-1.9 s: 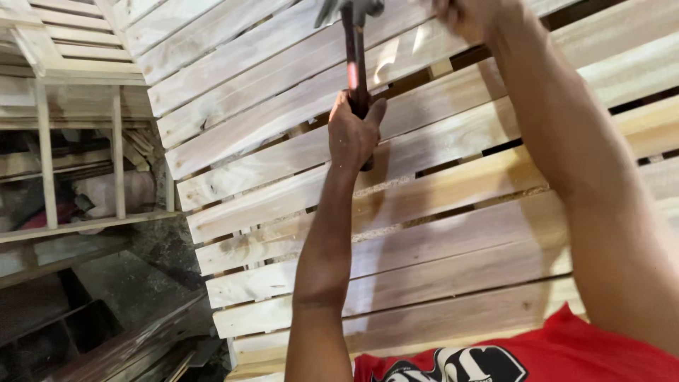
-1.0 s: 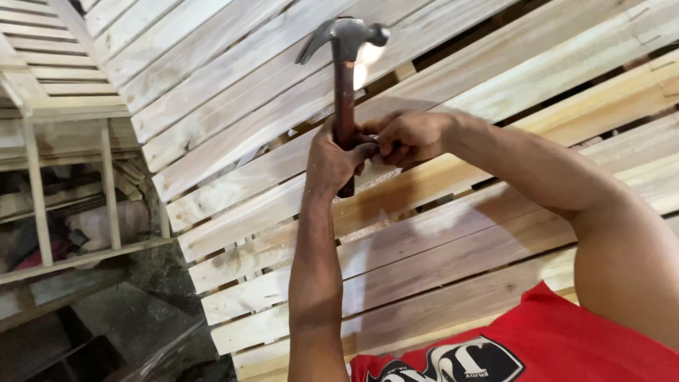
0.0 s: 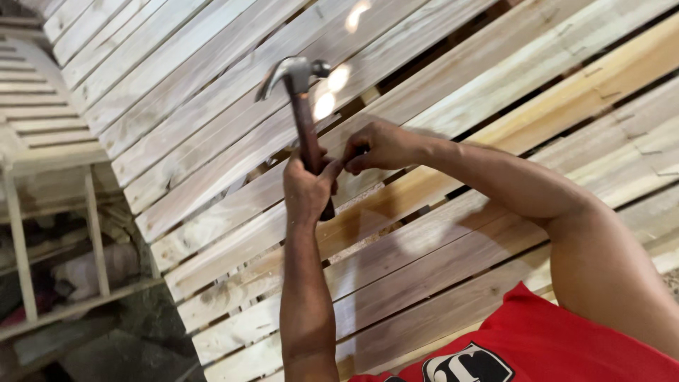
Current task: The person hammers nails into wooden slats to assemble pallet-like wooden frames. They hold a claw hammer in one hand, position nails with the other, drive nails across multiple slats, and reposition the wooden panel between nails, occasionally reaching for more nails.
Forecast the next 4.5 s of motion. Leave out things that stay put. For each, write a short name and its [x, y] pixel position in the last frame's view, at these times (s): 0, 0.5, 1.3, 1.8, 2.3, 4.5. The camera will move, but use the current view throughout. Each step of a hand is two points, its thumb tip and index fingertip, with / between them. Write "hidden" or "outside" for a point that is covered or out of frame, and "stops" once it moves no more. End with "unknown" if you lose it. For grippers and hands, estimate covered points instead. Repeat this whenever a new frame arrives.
claw hammer with dark wooden handle: [304, 123] [297, 142] [305, 133] [320, 70] [311, 90] [325, 115]
left hand: [340, 160]/[325, 152] [325, 165]/[318, 166] [327, 154]/[324, 159] [336, 90]/[322, 98] [330, 112]/[316, 117] [346, 137]/[337, 140]
right hand: [349, 168]/[347, 165] [366, 34]/[370, 39] unknown

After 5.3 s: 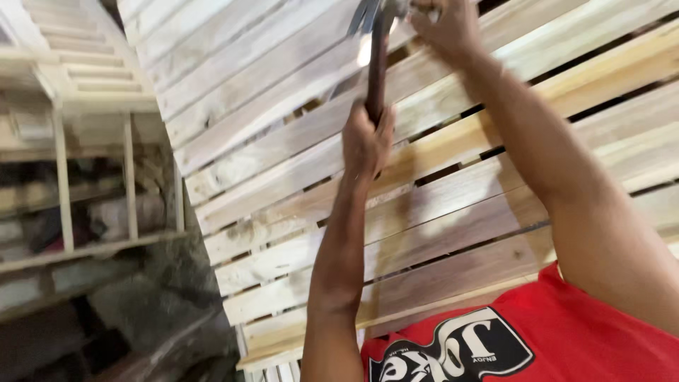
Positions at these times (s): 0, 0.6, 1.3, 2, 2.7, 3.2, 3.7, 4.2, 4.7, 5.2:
claw hammer with dark wooden handle: [377, 70] [388, 119] [373, 117] [387, 106] [398, 87] [431, 102] [425, 118] [417, 131] [399, 144] [387, 150]
small bunch of nails: hidden [411, 172] hidden hidden hidden [444, 175] [446, 180] hidden hidden hidden
left hand: [394, 107]/[378, 108] [411, 163]/[392, 154] [396, 148]/[386, 148] [402, 139]/[389, 143] [408, 122]/[391, 123] [447, 157]/[430, 140] [441, 169]/[421, 152] [438, 176]/[415, 166] [424, 179]/[410, 176] [415, 187]/[398, 187]

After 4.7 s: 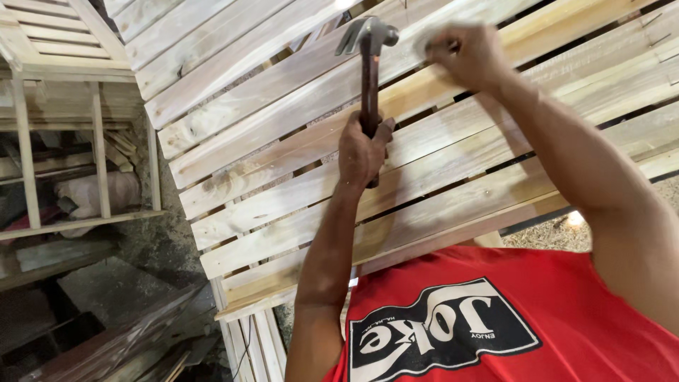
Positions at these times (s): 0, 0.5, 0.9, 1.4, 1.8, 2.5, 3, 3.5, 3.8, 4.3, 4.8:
claw hammer with dark wooden handle: [370, 87] [359, 93] [383, 68] [396, 81] [385, 70] [416, 109] [413, 125] [403, 132] [401, 132] [398, 128] [390, 127]
small bunch of nails: hidden hidden hidden hidden hidden [431, 164] [429, 184] [416, 190] [417, 188] [413, 185] hidden
left hand: [393, 119]/[381, 120] [384, 126]/[369, 130] [398, 106]/[384, 104] [404, 102]/[388, 98] [403, 115]/[383, 108] [426, 155]/[409, 131] [427, 172]/[411, 155] [423, 182]/[405, 166] [421, 179]/[405, 163] [412, 172]/[401, 160] [408, 161]/[395, 157]
right hand: [426, 57]/[431, 54] [422, 34]/[425, 33] [421, 35]/[423, 36] [422, 41]/[425, 40] [433, 38]/[425, 41] [428, 127]/[420, 158] [425, 145]/[398, 166] [413, 152]/[392, 162] [414, 153]/[387, 172] [406, 162]/[394, 180] [424, 157]/[421, 152]

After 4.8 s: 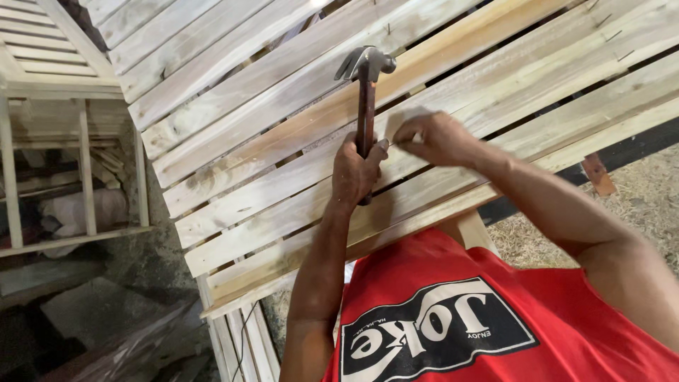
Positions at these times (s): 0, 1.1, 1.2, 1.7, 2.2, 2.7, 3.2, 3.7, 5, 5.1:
claw hammer with dark wooden handle: [366, 112] [372, 93] [378, 98] [383, 97] [387, 99] [401, 117] [376, 128] [364, 126] [408, 133] [414, 136]
small bunch of nails: hidden hidden hidden hidden [427, 145] [415, 174] [412, 157] hidden hidden hidden
left hand: [385, 143]/[373, 141] [385, 133]/[372, 133] [387, 131]/[371, 130] [386, 127]/[370, 127] [414, 147]/[396, 133] [410, 164]/[395, 153] [406, 154]/[398, 155] [387, 157]/[377, 159] [410, 173]/[395, 170] [404, 173]/[394, 173]
right hand: [401, 141]/[398, 137] [409, 66]/[411, 66] [408, 68]/[410, 68] [408, 70]/[412, 68] [437, 95]/[394, 120] [410, 155]/[398, 172] [421, 155]/[415, 152] [430, 96]/[431, 91] [428, 109]/[428, 105] [431, 107]/[428, 103]

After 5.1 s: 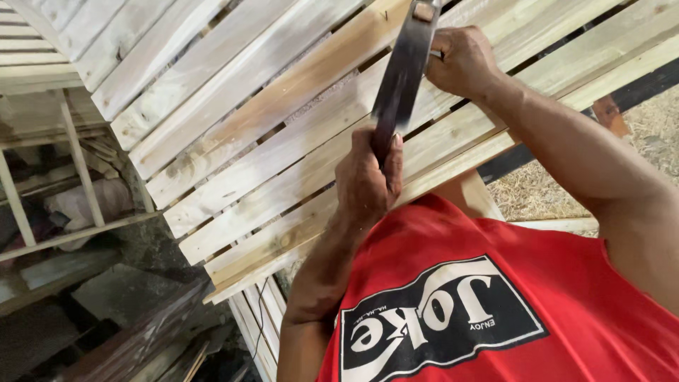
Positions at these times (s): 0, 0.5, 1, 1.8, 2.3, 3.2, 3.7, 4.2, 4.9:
claw hammer with dark wooden handle: [397, 93] [369, 78] [419, 86] [393, 90] [381, 95] [392, 120] [421, 133] [364, 151] [287, 169]
small bunch of nails: hidden [456, 79] [433, 156] [420, 146] hidden hidden hidden hidden [330, 211]
left hand: [389, 138]/[379, 138] [398, 131]/[376, 121] [429, 141]/[413, 122] [412, 130]/[393, 115] [409, 136]/[393, 130] [402, 163]/[385, 160] [415, 174]/[399, 165] [376, 188]/[360, 181] [320, 213]/[302, 195]
right hand: [419, 55]/[415, 50] [449, 35]/[418, 53] [444, 91]/[399, 138] [420, 141]/[418, 145] [449, 77]/[450, 73] [445, 88]/[444, 81] [455, 88]/[452, 78] [485, 65]/[481, 68] [308, 165]/[308, 193]

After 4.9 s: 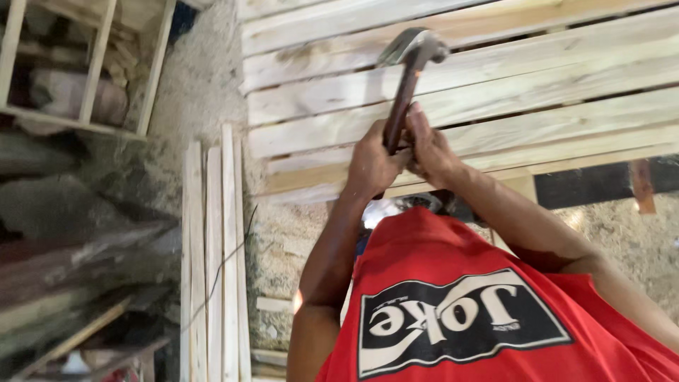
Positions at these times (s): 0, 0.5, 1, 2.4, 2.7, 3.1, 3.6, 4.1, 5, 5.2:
claw hammer with dark wooden handle: [403, 98] [363, 133] [230, 239] [180, 12] outside outside outside outside outside outside
small bunch of nails: [412, 157] [381, 185] [357, 247] [272, 127] hidden hidden hidden hidden hidden hidden
left hand: [412, 150]/[400, 129] [377, 171]/[356, 151] [257, 253]/[251, 250] [187, 36]/[188, 39] outside outside outside outside outside outside
right hand: [420, 104]/[394, 136] [376, 138]/[363, 174] [352, 229]/[352, 235] [271, 112]/[272, 112] [281, 91]/[279, 95] [267, 70]/[268, 69] outside unknown

